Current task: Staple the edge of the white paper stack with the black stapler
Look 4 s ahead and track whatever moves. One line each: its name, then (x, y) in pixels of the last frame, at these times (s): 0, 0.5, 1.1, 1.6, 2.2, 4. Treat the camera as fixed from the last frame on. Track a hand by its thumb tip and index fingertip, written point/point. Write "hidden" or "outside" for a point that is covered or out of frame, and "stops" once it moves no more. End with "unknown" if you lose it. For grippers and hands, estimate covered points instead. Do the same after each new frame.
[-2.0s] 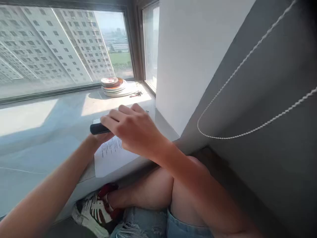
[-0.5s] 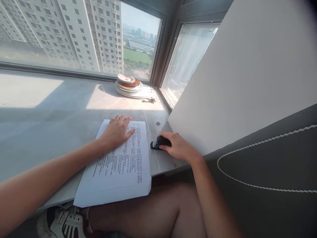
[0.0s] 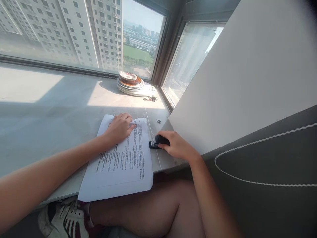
white printed paper stack: (120, 159) (126, 158) (123, 167) (126, 167) stops
left hand: (135, 125)/(135, 124) (135, 122)/(133, 124) (149, 154)/(155, 149) (149, 154)/(156, 147) (148, 149)/(150, 150) (147, 149)/(150, 151)
right hand: (160, 145)/(158, 144) (161, 141)/(158, 139) (156, 127)/(164, 140) (156, 128)/(166, 138) (158, 129)/(163, 139) (156, 130)/(161, 140)

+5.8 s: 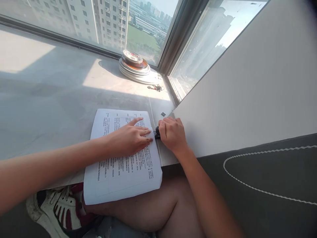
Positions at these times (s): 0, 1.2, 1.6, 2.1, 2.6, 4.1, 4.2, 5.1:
black stapler: (158, 133) (166, 130) (158, 120) (142, 132) (66, 114) (66, 114) (66, 114) (111, 118)
white printed paper stack: (123, 157) (131, 157) (136, 164) (150, 176) (150, 176) (50, 147) (47, 146) (99, 146)
left hand: (149, 142)/(150, 145) (147, 140)/(154, 139) (135, 116)/(138, 116) (111, 94)/(117, 95) (111, 94)/(119, 96) (23, 77)/(38, 78) (19, 79)/(33, 78) (100, 103)/(109, 101)
right hand: (161, 122)/(160, 132) (167, 129)/(167, 127) (160, 127)/(162, 121) (144, 139)/(145, 132) (161, 116)/(158, 112) (78, 91)/(72, 88) (76, 91)/(69, 87) (116, 117)/(121, 112)

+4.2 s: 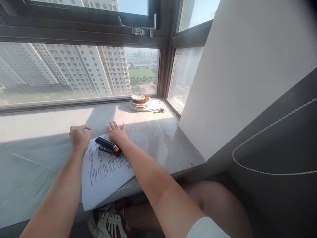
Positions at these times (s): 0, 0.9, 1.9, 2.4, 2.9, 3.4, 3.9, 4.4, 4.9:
black stapler: (108, 147) (137, 142) (143, 147) (142, 146) (133, 141) (139, 147) (137, 147) (142, 150) (142, 150)
white printed paper stack: (105, 169) (138, 162) stops
left hand: (88, 133)/(93, 130) (128, 135)/(132, 132) (119, 123)/(127, 127) (123, 124)/(129, 129) (127, 127)/(133, 132) (118, 124)/(120, 125) (125, 128)/(128, 121) (123, 129)/(126, 124) (109, 133)/(112, 126)
right hand: (113, 131)/(109, 130) (140, 141)/(142, 137) (153, 149)/(150, 152) (144, 153)/(144, 145) (139, 148)/(131, 145) (142, 150)/(140, 145) (134, 142)/(132, 132) (135, 130)/(134, 129) (164, 127)/(162, 127)

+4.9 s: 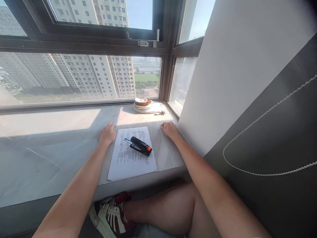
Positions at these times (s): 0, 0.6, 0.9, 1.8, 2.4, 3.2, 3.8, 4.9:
black stapler: (141, 146) (141, 146) (141, 146) (148, 141) (147, 140) (143, 147) (145, 148) (172, 140)
white printed paper stack: (132, 154) (132, 154) (132, 154) (132, 154) (132, 154) (132, 154) (139, 155) (145, 157)
right hand: (163, 126)/(162, 127) (174, 135)/(169, 132) (164, 135)/(162, 133) (152, 144)/(150, 138) (152, 144)/(151, 138) (146, 150)/(146, 144) (146, 153)/(145, 145) (172, 143)/(169, 139)

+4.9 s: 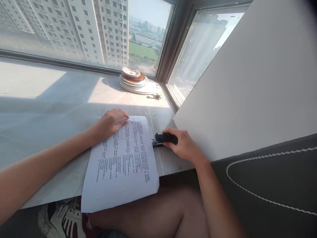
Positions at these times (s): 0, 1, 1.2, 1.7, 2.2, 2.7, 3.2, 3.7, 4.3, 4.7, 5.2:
black stapler: (165, 139) (158, 141) (156, 143) (155, 143) (154, 144) (154, 144) (157, 143) (160, 141) (165, 138) (173, 131) (116, 136)
white printed paper stack: (121, 162) (122, 167) (121, 168) (121, 167) (121, 167) (121, 168) (121, 167) (120, 166) (121, 166) (122, 165) (143, 164)
left hand: (128, 120)/(129, 120) (144, 154)/(154, 147) (143, 153)/(155, 149) (142, 153)/(154, 151) (144, 154)/(154, 151) (142, 153)/(151, 152) (139, 150)/(149, 153) (139, 152)/(151, 151) (140, 148)/(146, 150) (128, 125)/(132, 124) (109, 113)/(121, 113)
right hand: (163, 142)/(160, 136) (158, 130)/(159, 143) (156, 131)/(159, 143) (156, 132)/(159, 144) (156, 132)/(161, 143) (155, 133)/(159, 143) (153, 134)/(156, 143) (163, 127)/(163, 139) (161, 130)/(167, 137) (171, 133)/(174, 133) (117, 141)/(119, 139)

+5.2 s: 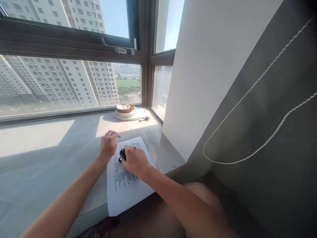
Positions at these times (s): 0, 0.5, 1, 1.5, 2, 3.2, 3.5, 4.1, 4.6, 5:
black stapler: (123, 155) (147, 158) (147, 158) (147, 158) (145, 158) (141, 150) (140, 151) (137, 149) (134, 153) (80, 165)
white printed paper stack: (130, 177) (130, 177) (130, 177) (130, 177) (130, 177) (130, 177) (130, 177) (130, 177) (137, 168) (82, 183)
small strip of staples: hidden hidden hidden (130, 136) (130, 140) (132, 143) (132, 142) hidden hidden hidden
left hand: (114, 141)/(122, 139) (119, 142)/(126, 141) (123, 138)/(128, 137) (129, 138)/(130, 138) (130, 139)/(130, 142) (133, 144)/(132, 141) (133, 143)/(131, 140) (135, 130)/(134, 132) (129, 139)/(131, 135) (89, 147)/(92, 141)
right hand: (124, 159)/(125, 156) (147, 133)/(145, 135) (146, 131)/(144, 131) (128, 138)/(130, 138) (138, 151)/(143, 149) (142, 154)/(142, 150) (143, 156)/(141, 152) (137, 155)/(137, 145) (138, 160)/(135, 153) (85, 177)/(83, 168)

